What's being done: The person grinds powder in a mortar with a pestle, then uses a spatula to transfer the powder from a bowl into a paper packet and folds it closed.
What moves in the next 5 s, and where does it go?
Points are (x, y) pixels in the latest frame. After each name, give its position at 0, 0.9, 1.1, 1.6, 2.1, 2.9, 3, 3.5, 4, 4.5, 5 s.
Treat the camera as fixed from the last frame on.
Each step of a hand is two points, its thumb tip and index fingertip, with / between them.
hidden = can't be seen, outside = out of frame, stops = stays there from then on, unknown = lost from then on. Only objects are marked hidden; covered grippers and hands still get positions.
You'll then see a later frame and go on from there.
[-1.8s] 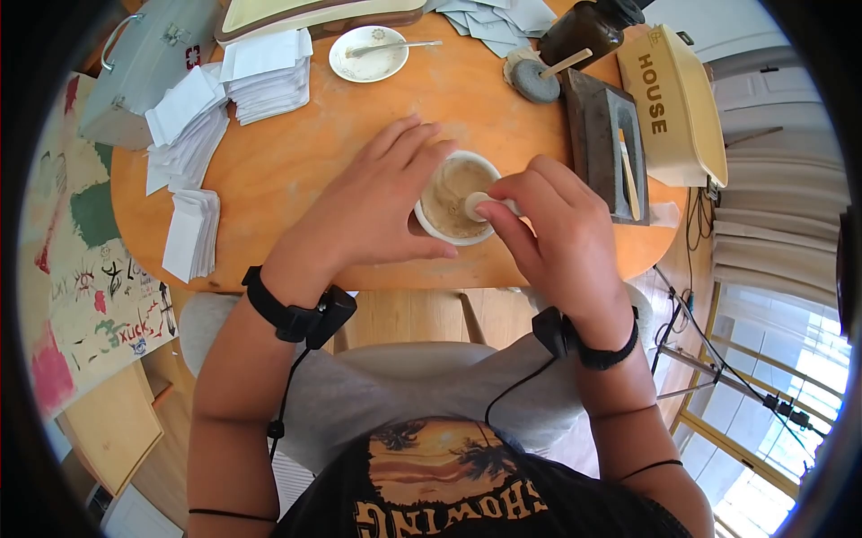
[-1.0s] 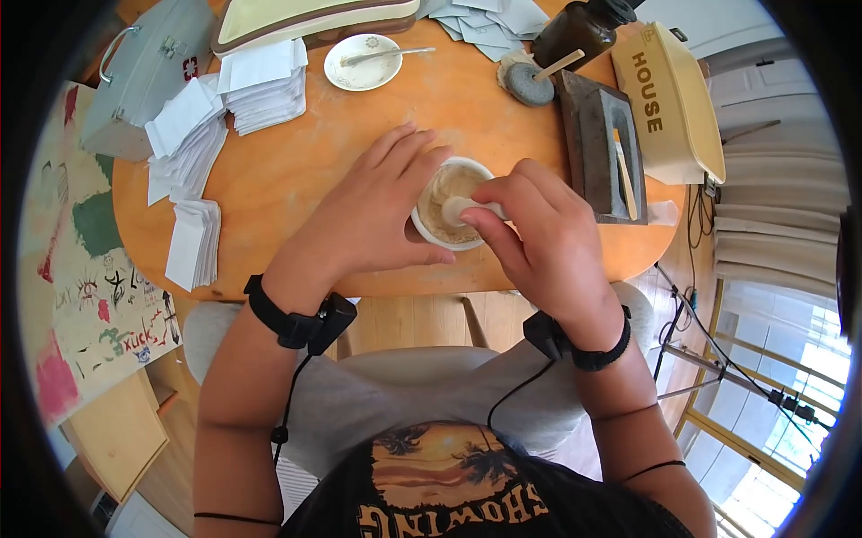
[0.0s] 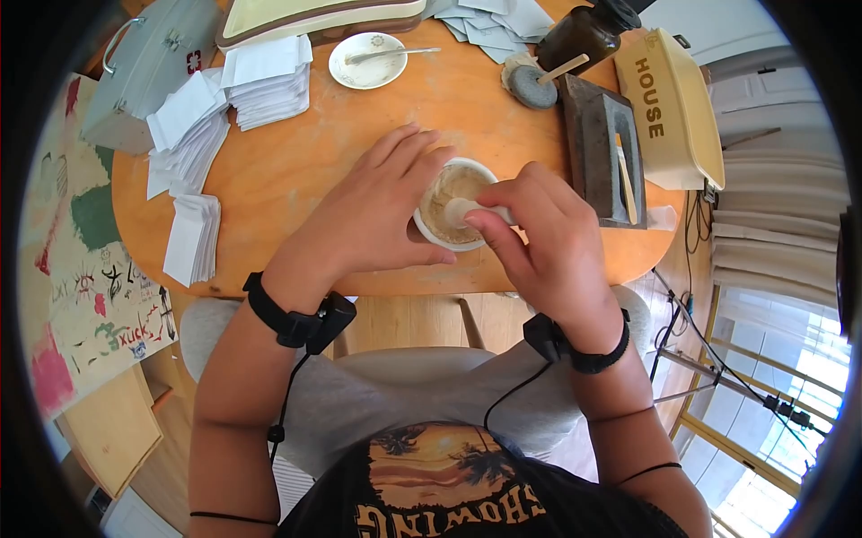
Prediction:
small white ceramic pestle: (473, 214) (467, 209) (475, 199) (475, 195) (470, 199) (473, 212) (466, 212) (462, 214) (468, 211) (463, 213) (462, 201)
right hand: (463, 223)/(483, 209) (462, 209)/(479, 196) (472, 199)/(489, 188) (472, 194)/(487, 185) (463, 197)/(479, 189) (462, 212)/(482, 203) (463, 211)/(482, 202) (460, 217)/(478, 208) (460, 214)/(479, 205) (458, 213)/(475, 200) (457, 205)/(472, 191)

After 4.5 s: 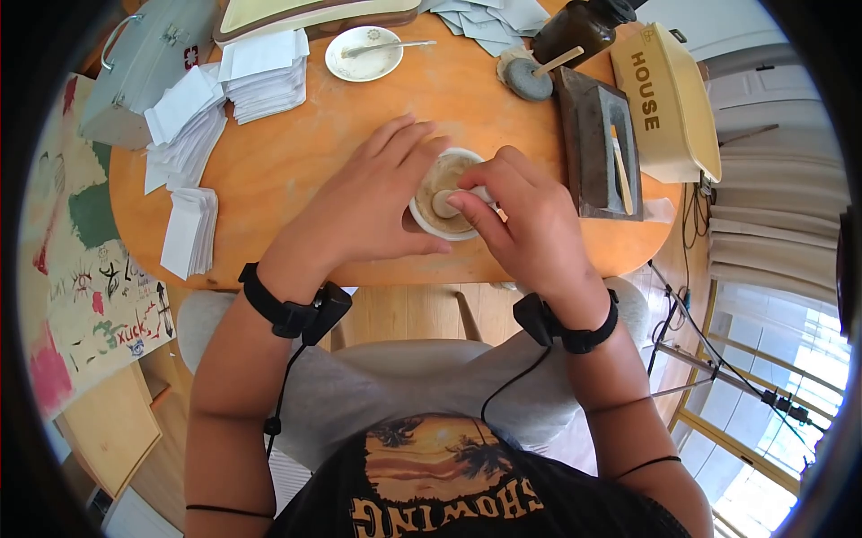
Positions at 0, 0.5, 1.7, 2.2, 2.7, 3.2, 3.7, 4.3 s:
small white ceramic pestle: (459, 202) (458, 189) (479, 196) (476, 197) (476, 197) (474, 198) (478, 182) (478, 175)
right hand: (454, 202)/(471, 189) (453, 194)/(468, 179) (475, 190)/(497, 186) (471, 191)/(493, 186) (472, 192)/(494, 187) (471, 192)/(495, 187) (474, 177)/(495, 172) (472, 175)/(493, 167)

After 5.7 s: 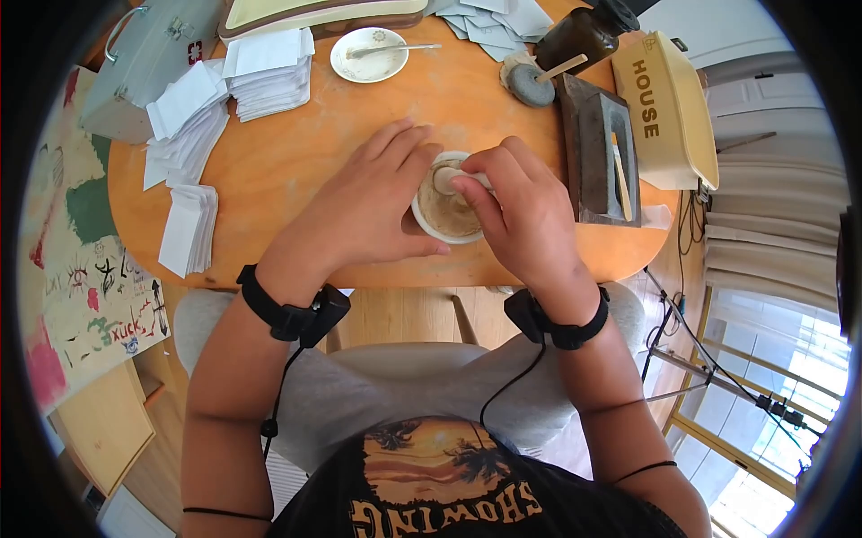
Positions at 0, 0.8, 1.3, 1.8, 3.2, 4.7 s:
small white ceramic pestle: (459, 182) (458, 192) (452, 199) (454, 204) (468, 207) (489, 198)
right hand: (455, 184)/(472, 173) (453, 193)/(470, 182) (453, 197)/(471, 186) (453, 201)/(472, 193) (461, 204)/(482, 198) (483, 190)/(507, 189)

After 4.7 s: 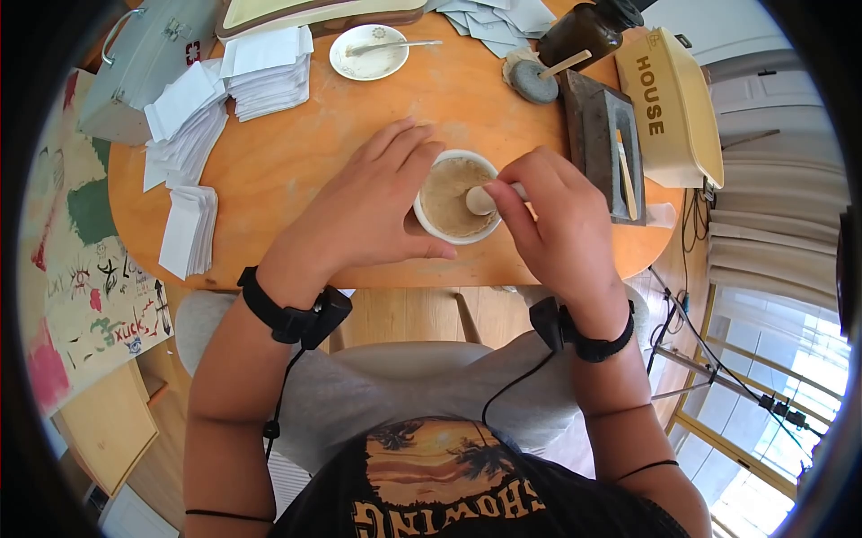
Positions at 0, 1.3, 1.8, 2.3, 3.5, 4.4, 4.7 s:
small white ceramic pestle: (492, 198) (489, 183) (484, 186) (478, 187) (479, 179) (464, 179) (466, 182)
right hand: (486, 189)/(511, 188) (482, 184)/(506, 182) (479, 186)/(500, 180) (473, 186)/(495, 179) (475, 179)/(495, 173) (465, 181)/(487, 174) (463, 186)/(484, 176)

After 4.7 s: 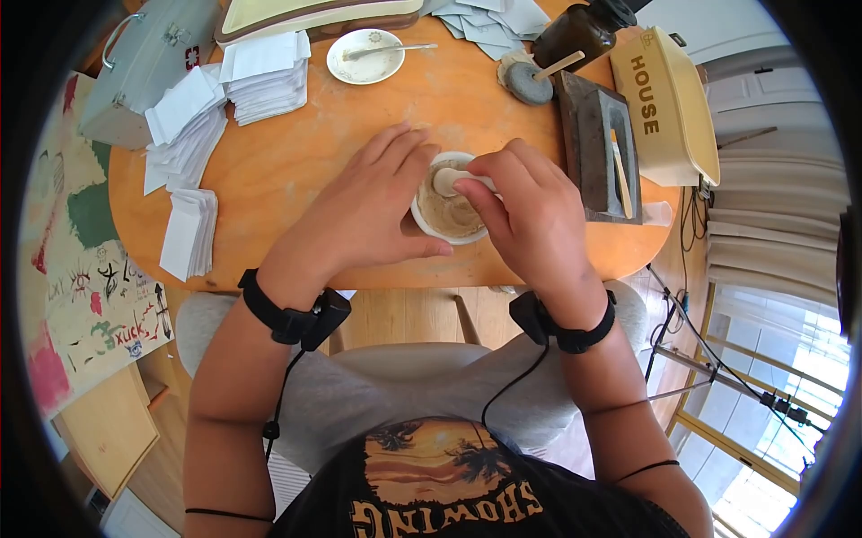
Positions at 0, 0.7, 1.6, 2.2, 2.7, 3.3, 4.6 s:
small white ceramic pestle: (461, 183) (459, 200) (469, 199) (466, 200) (465, 201) (476, 197) (478, 197)
right hand: (458, 187)/(478, 177) (458, 205)/(481, 195) (468, 196)/(489, 190) (463, 202)/(487, 194) (461, 203)/(484, 194) (469, 196)/(493, 191) (476, 192)/(499, 188)

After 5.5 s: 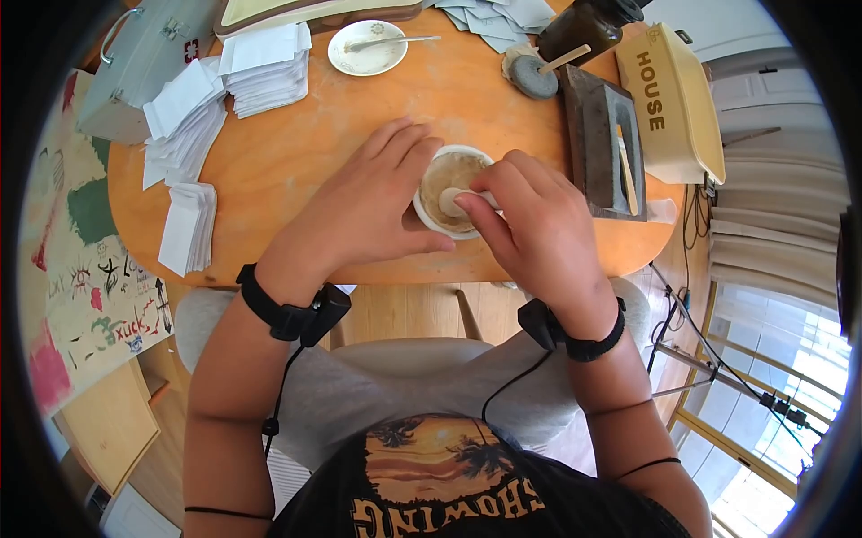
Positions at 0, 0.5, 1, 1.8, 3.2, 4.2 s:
small white ceramic pestle: (466, 200) (463, 196) (454, 192) (459, 185) (485, 185) (476, 190)
right hand: (463, 201)/(486, 194) (459, 200)/(483, 192) (453, 201)/(472, 188) (459, 193)/(479, 182) (479, 181)/(504, 181) (473, 185)/(499, 184)

